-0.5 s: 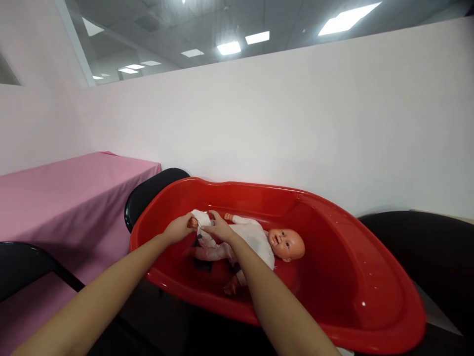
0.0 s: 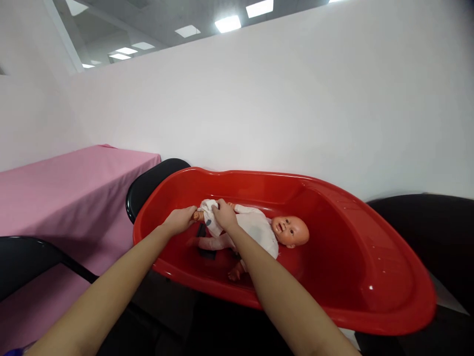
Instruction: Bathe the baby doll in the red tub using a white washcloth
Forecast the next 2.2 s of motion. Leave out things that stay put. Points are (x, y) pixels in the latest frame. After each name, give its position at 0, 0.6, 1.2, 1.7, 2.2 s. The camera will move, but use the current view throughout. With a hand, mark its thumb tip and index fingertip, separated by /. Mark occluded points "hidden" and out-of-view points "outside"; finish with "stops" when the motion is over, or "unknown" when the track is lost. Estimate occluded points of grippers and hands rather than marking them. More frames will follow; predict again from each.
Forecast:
white washcloth: (210, 214) (210, 212) (223, 212) (220, 206) (204, 215)
right hand: (213, 205)/(213, 203) (215, 208)/(215, 206) (228, 204)/(229, 207) (220, 199)/(221, 200) (211, 214)/(206, 208)

